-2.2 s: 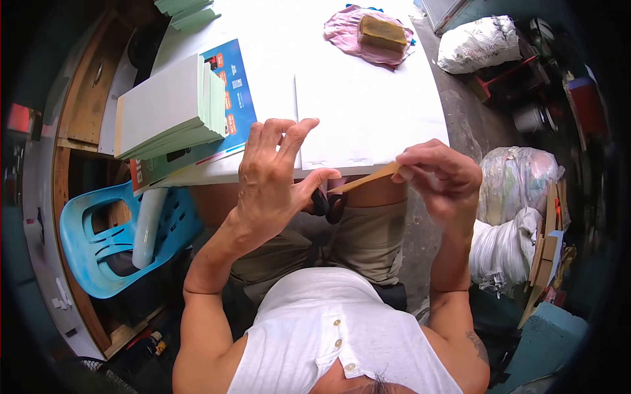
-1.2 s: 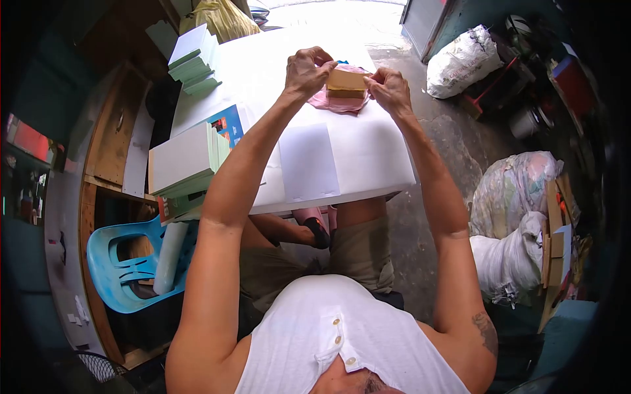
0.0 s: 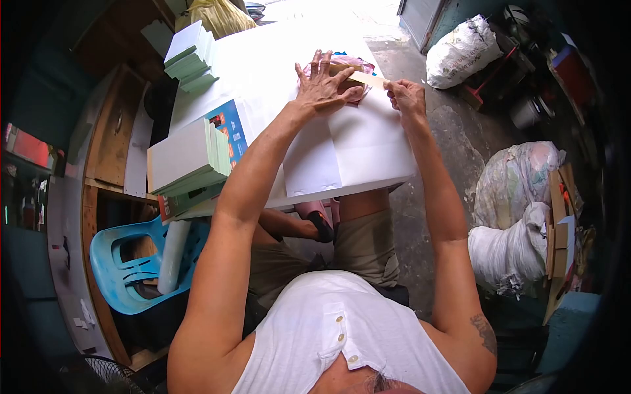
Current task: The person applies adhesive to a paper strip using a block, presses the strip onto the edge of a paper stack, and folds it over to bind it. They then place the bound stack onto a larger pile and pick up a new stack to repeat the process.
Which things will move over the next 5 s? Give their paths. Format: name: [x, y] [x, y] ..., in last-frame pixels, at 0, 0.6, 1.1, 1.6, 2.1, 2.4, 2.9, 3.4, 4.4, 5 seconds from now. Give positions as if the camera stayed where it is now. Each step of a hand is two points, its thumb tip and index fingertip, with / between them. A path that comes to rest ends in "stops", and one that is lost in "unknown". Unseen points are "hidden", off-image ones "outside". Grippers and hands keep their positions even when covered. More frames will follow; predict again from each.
brown paper strip: [359, 77] [377, 62] [346, 57] [352, 72] [364, 82] [396, 86] [366, 153] [319, 210] [317, 202] [317, 201]
left hand: [361, 94]/[351, 70] [382, 68]/[372, 60] [345, 52]/[333, 50] [363, 105]/[367, 62] [362, 103]/[364, 58] [356, 83]/[350, 45] [316, 56]/[313, 45] [277, 206]/[289, 206] [290, 201]/[290, 207] [291, 201]/[289, 209]
right hand: [386, 83]/[386, 89] [395, 65]/[408, 53] [363, 76]/[362, 80] [369, 79]/[370, 85] [383, 88]/[383, 93] [409, 99]/[411, 100] [400, 169]/[401, 165] [352, 206]/[356, 207] [343, 192]/[349, 197] [343, 190]/[347, 197]

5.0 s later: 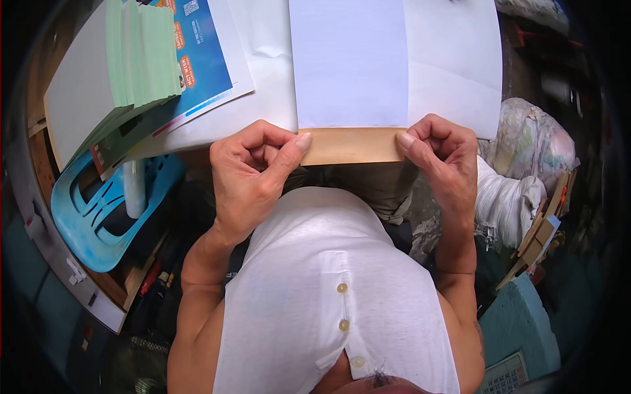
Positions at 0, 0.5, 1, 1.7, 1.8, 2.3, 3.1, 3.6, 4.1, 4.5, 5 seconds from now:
brown paper strip: [352, 146] [352, 145] [352, 145] [357, 143] [356, 144] [356, 143] [354, 133] [351, 135] [352, 134] [353, 132] [353, 128]
white stapled paper pad: [350, 63] [350, 63] [350, 63] [350, 63] [350, 63] [350, 63] [350, 63] [350, 63] [350, 63] [350, 63] [352, 45]
left hand: [303, 138]/[298, 150] [303, 137]/[298, 149] [304, 137]/[300, 151] [302, 137]/[300, 149] [303, 136]/[300, 149] [305, 136]/[301, 149] [302, 129]/[294, 148] [353, 116]/[367, 47] [351, 134]/[365, 54] [316, 144]/[366, 60] [354, 29]/outside

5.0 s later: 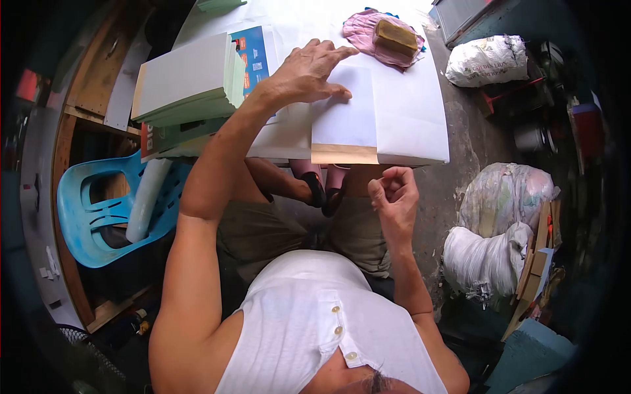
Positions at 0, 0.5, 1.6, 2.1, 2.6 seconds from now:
brown paper strip: [344, 155] [402, 186] [423, 16] [352, 145] [354, 154]
white stapled paper pad: [344, 110] [372, 167] [395, 46] [355, 98] [353, 105]
left hand: [345, 95]/[353, 52] [363, 139]/[366, 84] [420, 37]/outside [335, 154]/[346, 115] [336, 146]/[346, 130]
right hand: [371, 179]/[388, 174] [392, 183]/[420, 163] [428, 42]/[449, 3] [360, 142]/[370, 133] [372, 151]/[384, 136]

